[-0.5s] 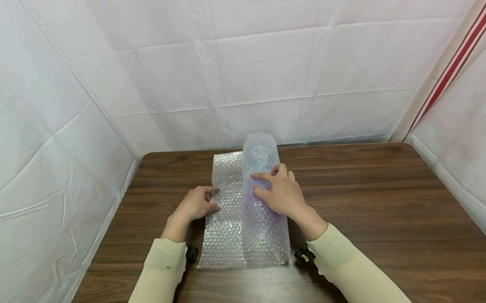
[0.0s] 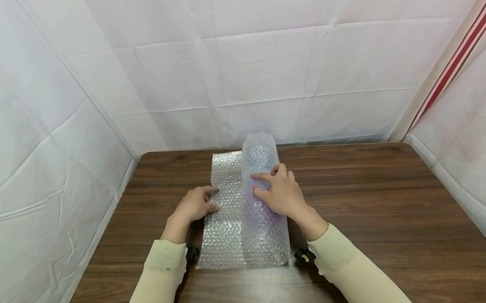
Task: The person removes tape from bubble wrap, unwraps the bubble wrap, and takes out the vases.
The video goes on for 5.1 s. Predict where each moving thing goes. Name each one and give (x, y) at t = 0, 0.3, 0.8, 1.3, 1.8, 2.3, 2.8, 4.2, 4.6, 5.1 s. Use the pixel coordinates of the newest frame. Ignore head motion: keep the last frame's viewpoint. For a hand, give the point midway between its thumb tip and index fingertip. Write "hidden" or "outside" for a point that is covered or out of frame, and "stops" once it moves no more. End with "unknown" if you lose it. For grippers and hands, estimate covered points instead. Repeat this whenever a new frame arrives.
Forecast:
right hand: (254, 181) (254, 181) (255, 179) (248, 181) (248, 183) (250, 182) (251, 181) (259, 177) (261, 175) (265, 174)

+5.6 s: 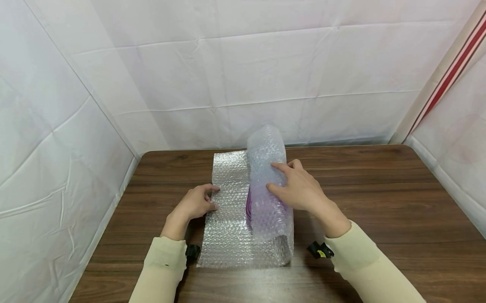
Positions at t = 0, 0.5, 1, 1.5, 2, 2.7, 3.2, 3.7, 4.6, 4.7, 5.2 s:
clear bubble wrap sheet: (248, 204) (250, 203) (252, 203) (254, 202) (255, 202) (256, 203) (256, 203) (258, 204) stops
right hand: (271, 172) (277, 172) (282, 172) (284, 172) (286, 173) (288, 174) (292, 175) (294, 175) (295, 174) stops

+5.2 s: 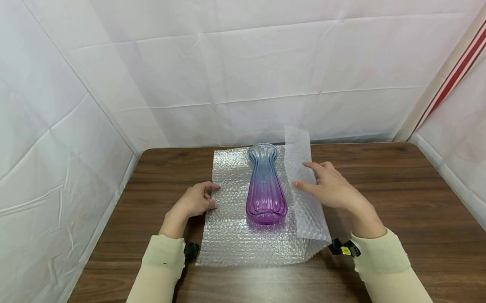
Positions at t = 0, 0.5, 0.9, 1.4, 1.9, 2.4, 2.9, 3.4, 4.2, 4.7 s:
right hand: (298, 171) (298, 172) (298, 173) (299, 175) (300, 177) (301, 177) (304, 177) (309, 178) (314, 179) (318, 178)

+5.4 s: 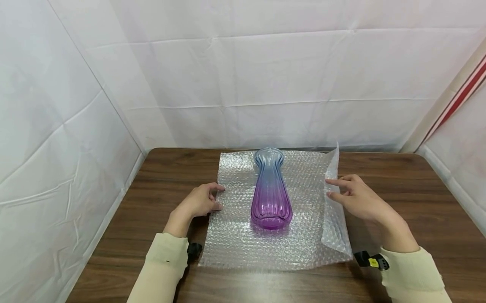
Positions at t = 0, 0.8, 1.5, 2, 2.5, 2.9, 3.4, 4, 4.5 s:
right hand: (324, 186) (326, 187) (328, 186) (329, 188) (331, 191) (331, 192) (333, 193) (336, 194) (337, 197)

